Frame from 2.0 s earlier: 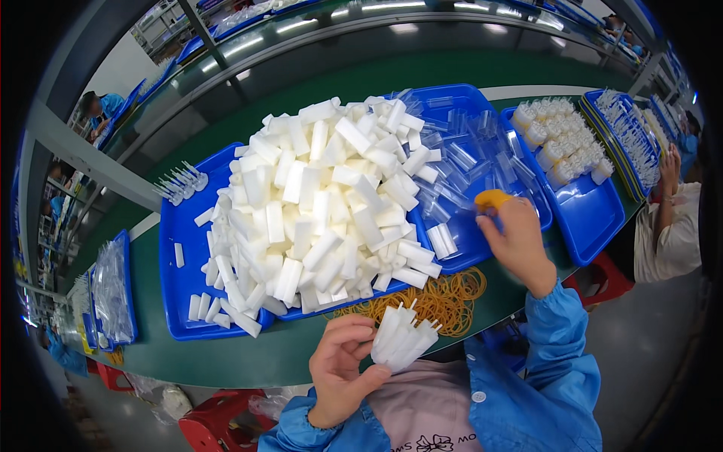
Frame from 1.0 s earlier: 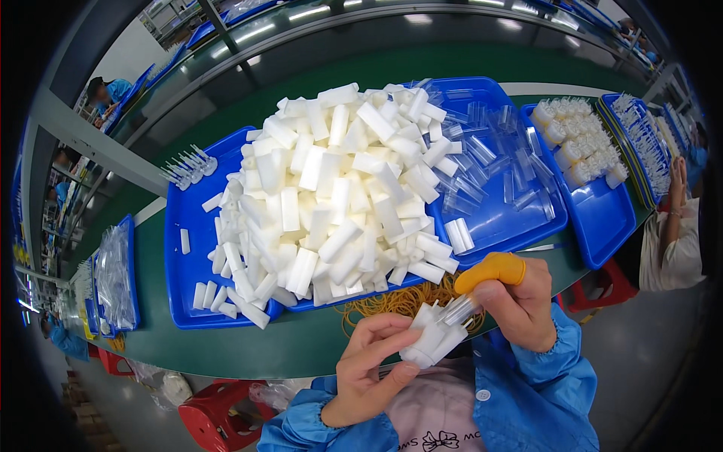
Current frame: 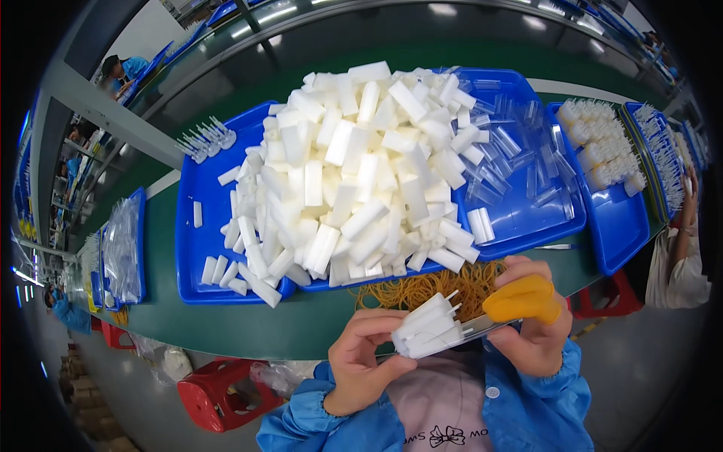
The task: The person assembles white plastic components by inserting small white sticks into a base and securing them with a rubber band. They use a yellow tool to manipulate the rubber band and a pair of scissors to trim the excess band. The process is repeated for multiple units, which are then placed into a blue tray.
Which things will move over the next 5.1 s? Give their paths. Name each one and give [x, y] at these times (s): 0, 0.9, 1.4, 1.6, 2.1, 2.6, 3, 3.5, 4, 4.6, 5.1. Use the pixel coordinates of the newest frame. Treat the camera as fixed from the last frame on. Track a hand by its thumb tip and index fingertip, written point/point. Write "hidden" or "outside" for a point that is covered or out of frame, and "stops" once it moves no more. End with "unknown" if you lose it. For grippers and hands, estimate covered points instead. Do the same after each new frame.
white foam and stick assembly: [429, 328] [442, 335] [436, 315] [438, 315] [439, 318] [445, 328] [448, 332] [439, 318] [448, 314] [458, 325] [445, 307]
clear plastic sleeve: [472, 329] [446, 344] hidden hidden hidden hidden hidden hidden hidden hidden hidden
clear plastic sleeve: hidden hidden hidden hidden [505, 274] [490, 312] [479, 325] [486, 317] [488, 316] [462, 334] hidden
left hand: [416, 363]/[392, 318] [431, 366]/[417, 326] [417, 340]/[406, 290] [421, 339]/[417, 294] [423, 348]/[414, 306] [434, 364]/[421, 324] [433, 364]/[434, 328] [428, 353]/[406, 306] [428, 343]/[422, 294] [443, 354]/[436, 314] [427, 336]/[416, 299]
right hand: [485, 333]/[494, 305] [462, 350]/[470, 330] [510, 225]/[517, 198] [486, 200]/[488, 180] [525, 273]/[529, 248] [505, 317]/[510, 279] [497, 337]/[511, 289] [496, 325]/[505, 285] [504, 321]/[515, 291] [477, 340]/[491, 311] [502, 258]/[498, 230]

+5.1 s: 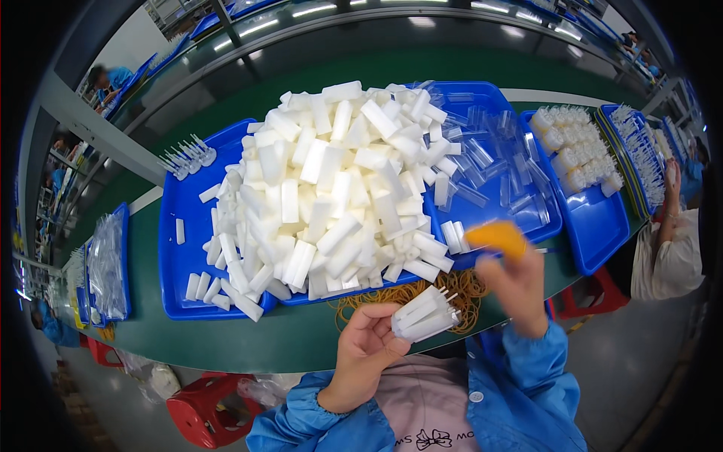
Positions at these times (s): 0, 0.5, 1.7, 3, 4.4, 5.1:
white foam and stick assembly: [424, 315] [428, 320] [429, 325] [425, 323] [446, 334] [453, 346]
clear plastic sleeve: hidden [490, 243] [473, 320] hidden hidden hidden
clear plastic sleeve: hidden hidden hidden [521, 204] [497, 304] [497, 334]
left hand: [407, 344]/[395, 309] [411, 351]/[399, 315] [419, 352]/[399, 314] [403, 354]/[392, 319] [431, 369]/[430, 329] [436, 377]/[444, 338]
right hand: [478, 265]/[473, 239] [507, 246]/[505, 228] [481, 324]/[487, 291] [524, 211]/[524, 196] [518, 305]/[512, 274] [523, 337]/[528, 296]

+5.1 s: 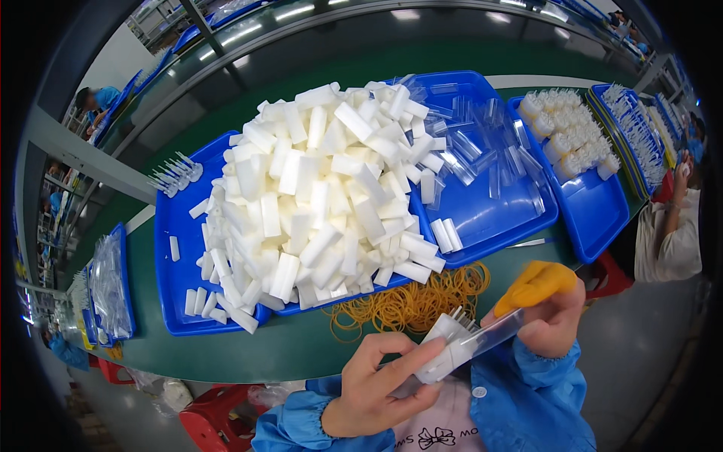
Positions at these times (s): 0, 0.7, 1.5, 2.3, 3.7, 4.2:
white foam and stick assembly: [445, 348] [442, 345] [407, 336] [411, 334] [438, 329] [444, 333]
clear plastic sleeve: [488, 336] [471, 329] [448, 323] hidden hidden hidden
left hand: [431, 380]/[434, 342] [432, 381]/[430, 333] [392, 368]/[373, 321] [394, 364]/[375, 332] [423, 366]/[415, 325] [426, 367]/[437, 334]
right hand: [516, 338]/[519, 296] [492, 325]/[489, 293] [470, 324]/[471, 299] [465, 319]/[462, 293] [482, 309]/[478, 289] [487, 310]/[485, 291]

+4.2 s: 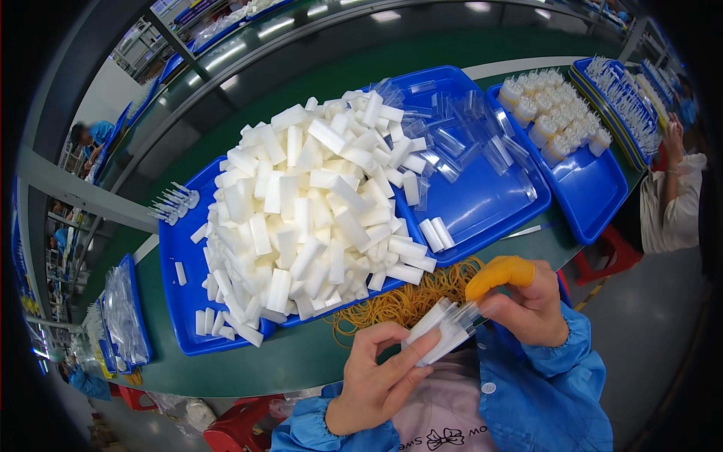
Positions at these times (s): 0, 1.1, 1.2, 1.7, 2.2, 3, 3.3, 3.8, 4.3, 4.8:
white foam and stick assembly: [439, 332] [448, 345] [448, 349] [428, 361] [389, 366] [281, 386] [279, 384] [336, 385] [344, 374] [354, 362]
clear plastic sleeve: [462, 318] [456, 333] hidden hidden hidden hidden hidden hidden hidden hidden
left hand: [425, 367]/[430, 334] [427, 351]/[443, 310] [427, 343]/[450, 318] [408, 367]/[450, 341] [376, 365]/[408, 332] [251, 396]/[275, 351] [254, 389]/[275, 348] [375, 391]/[330, 334] [424, 377]/[415, 348] [382, 379]/[369, 353]
right hand: [477, 307]/[474, 288] [469, 325]/[459, 302] [464, 336]/[450, 299] [428, 390]/[424, 342] [405, 401]/[376, 371] outside [410, 344]/[402, 333] [408, 335]/[408, 322] [400, 380]/[398, 373] [447, 390]/[436, 379]

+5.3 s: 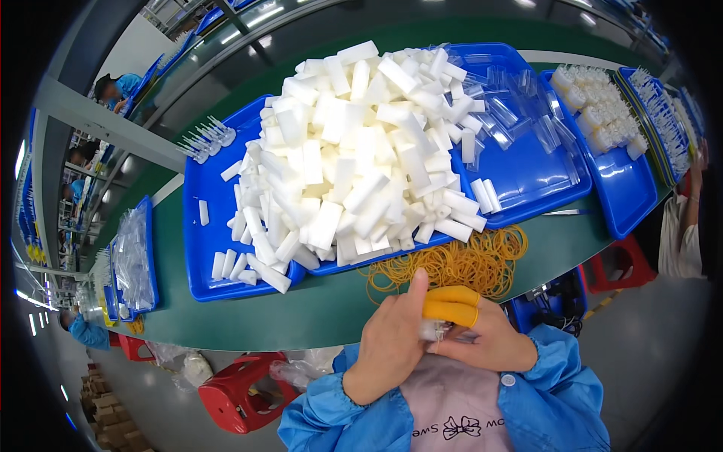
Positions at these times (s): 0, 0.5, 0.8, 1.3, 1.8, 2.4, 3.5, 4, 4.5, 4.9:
white foam and stick assembly: [433, 328] [408, 321] [402, 323] [430, 315] [438, 320] [435, 319] [444, 330] [447, 333] [446, 325] [443, 331]
yellow rubber band: [420, 344] [409, 343] [400, 342] [425, 331] [434, 327] [432, 324] [439, 336] stops
metal tweezers: [566, 211] [568, 211] [567, 233] [582, 247] [514, 277] [514, 291] [515, 273] [525, 268] [515, 281] [529, 270]
left hand: [426, 330]/[417, 270] [437, 352]/[421, 284] [432, 351]/[420, 290] [447, 343]/[431, 276] [455, 334]/[443, 278] [453, 335]/[442, 280] [450, 352]/[461, 312] [438, 331]/[467, 305] [435, 310]/[465, 305] [429, 303]/[473, 316]
right hand: [437, 349]/[426, 305] [572, 235]/[577, 214] [573, 244]/[577, 231] [577, 247]/[574, 242] [509, 278]/[496, 278] [491, 299]/[480, 295] [502, 284]/[488, 286] [517, 274]/[503, 273] [498, 292]/[484, 290] [520, 279]/[503, 278]

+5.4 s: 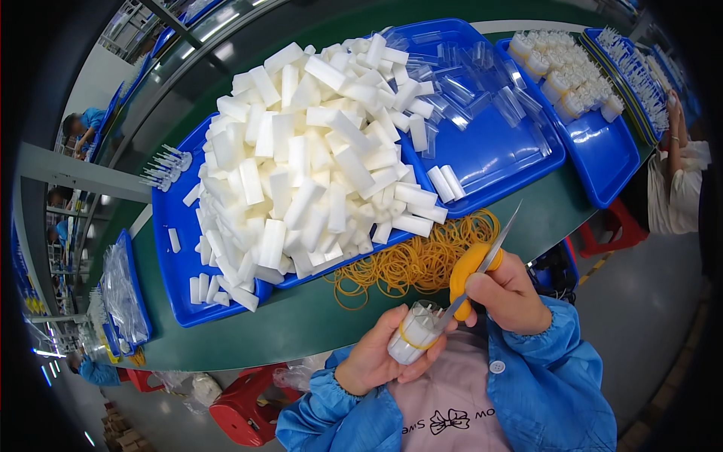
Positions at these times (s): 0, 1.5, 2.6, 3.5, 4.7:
white foam and stick assembly: [415, 333] [435, 337] [428, 317] [433, 316] [436, 307]
yellow rubber band: [411, 341] [436, 342] [429, 317] hidden [436, 309]
metal tweezers: [483, 266] [498, 269] [541, 199] [539, 193] [539, 193]
left hand: [398, 300]/[450, 323] [416, 320]/[457, 309] [406, 312]/[444, 283] [419, 312]/[436, 277] [413, 300]/[447, 276]
right hand: [472, 279]/[455, 284] [480, 280]/[467, 282] [556, 209]/[560, 191] [440, 340]/[431, 291] [447, 335]/[442, 278]

